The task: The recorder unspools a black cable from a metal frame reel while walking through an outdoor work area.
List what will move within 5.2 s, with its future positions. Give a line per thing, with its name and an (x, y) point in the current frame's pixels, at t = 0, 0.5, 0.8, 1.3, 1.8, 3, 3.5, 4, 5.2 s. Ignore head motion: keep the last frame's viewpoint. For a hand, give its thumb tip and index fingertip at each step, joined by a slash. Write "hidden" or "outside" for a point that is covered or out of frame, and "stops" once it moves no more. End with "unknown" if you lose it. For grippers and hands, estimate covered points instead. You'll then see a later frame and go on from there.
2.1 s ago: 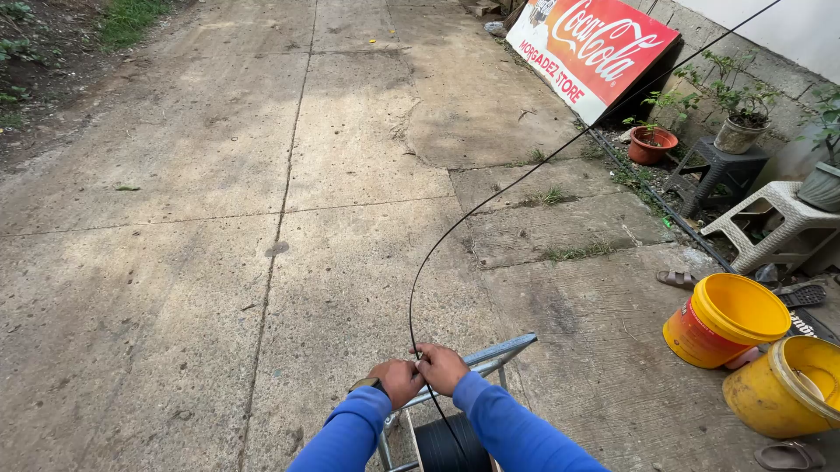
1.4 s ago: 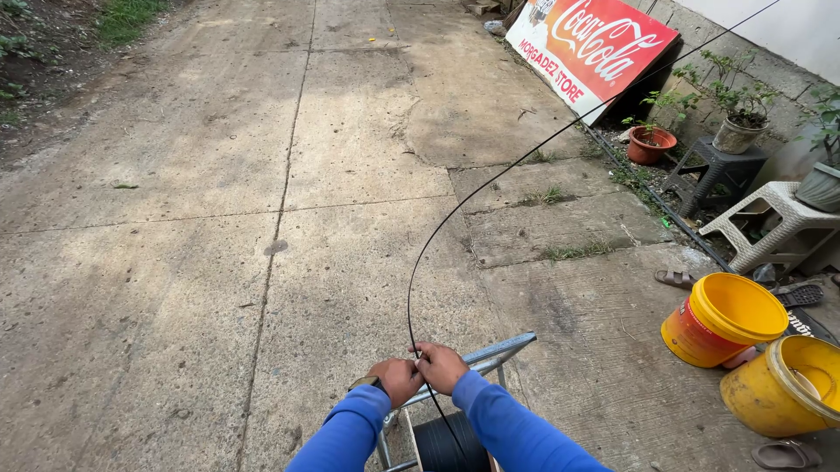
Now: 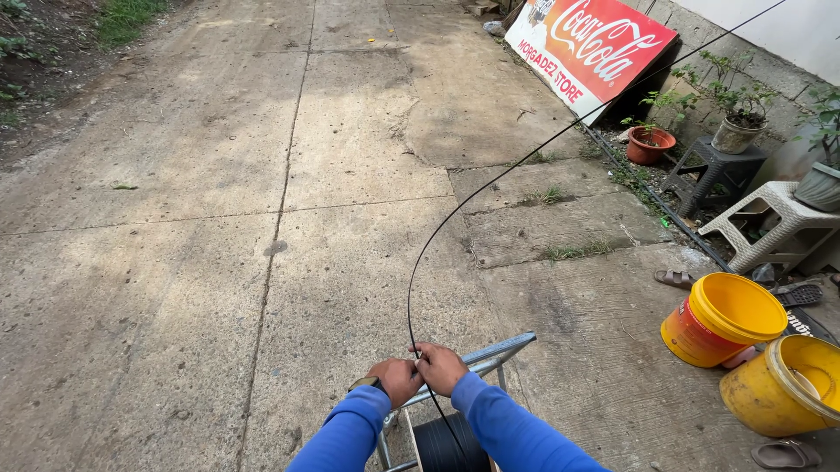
black cable: (458, 208) (459, 209) (453, 204) (467, 225) (456, 206) (457, 210) (461, 220) (465, 225) (467, 228)

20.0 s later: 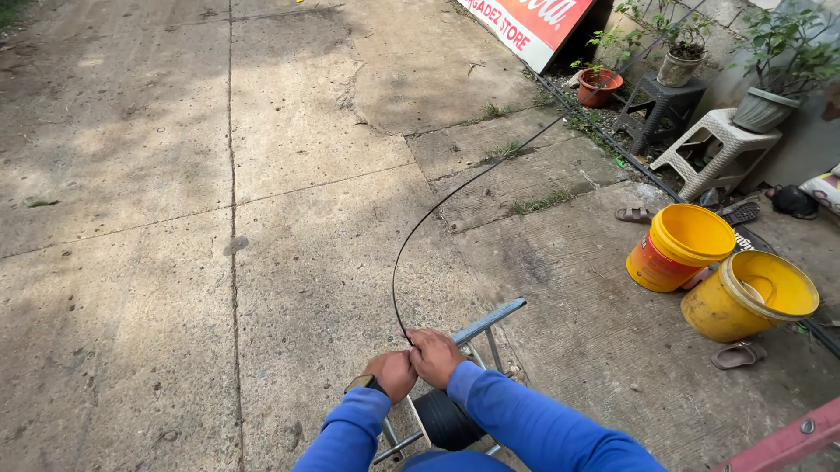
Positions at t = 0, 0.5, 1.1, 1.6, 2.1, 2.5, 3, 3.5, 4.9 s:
metal frame cable reel: (446, 406) (443, 405) (443, 411) (443, 410) (447, 413) (445, 413) (457, 392) (457, 392) (447, 410)
black cable: (440, 205) (429, 194) (441, 208) (445, 208) (436, 226) (438, 223) (494, 251) (534, 262) (595, 384)
left hand: (415, 357)/(411, 366) (417, 357)/(416, 360) (422, 352)/(415, 355) (423, 348)/(421, 354) (429, 354)/(427, 359) (432, 374)/(435, 354) (297, 340)/(301, 342) (255, 322)/(260, 326) (425, 357)/(438, 362)
right hand: (413, 348)/(408, 332) (411, 347)/(409, 327) (415, 344)/(417, 325) (415, 340)/(415, 321) (421, 345)/(422, 329) (428, 349)/(432, 335) (480, 364)/(487, 358) (515, 370)/(518, 368) (426, 393)/(421, 402)

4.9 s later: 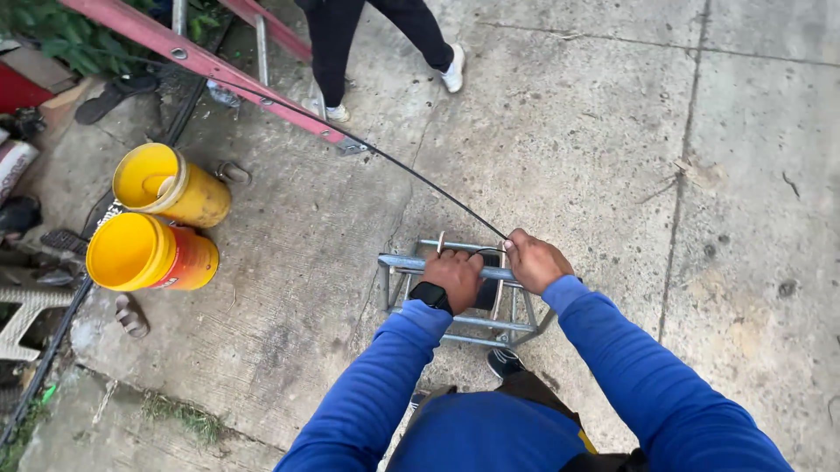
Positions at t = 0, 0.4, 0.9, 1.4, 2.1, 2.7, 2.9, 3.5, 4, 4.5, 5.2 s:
metal frame cable reel: (462, 288) (461, 310) (452, 347) (448, 398) outside outside outside outside outside outside outside
black cable: (381, 152) (271, 369) outside outside outside outside outside outside outside stops
left hand: (483, 285)/(473, 274) (485, 410)/(461, 388) outside outside outside outside outside outside outside outside unknown
right hand: (506, 251)/(513, 251) (486, 375)/(486, 365) outside outside outside outside outside outside outside outside unknown

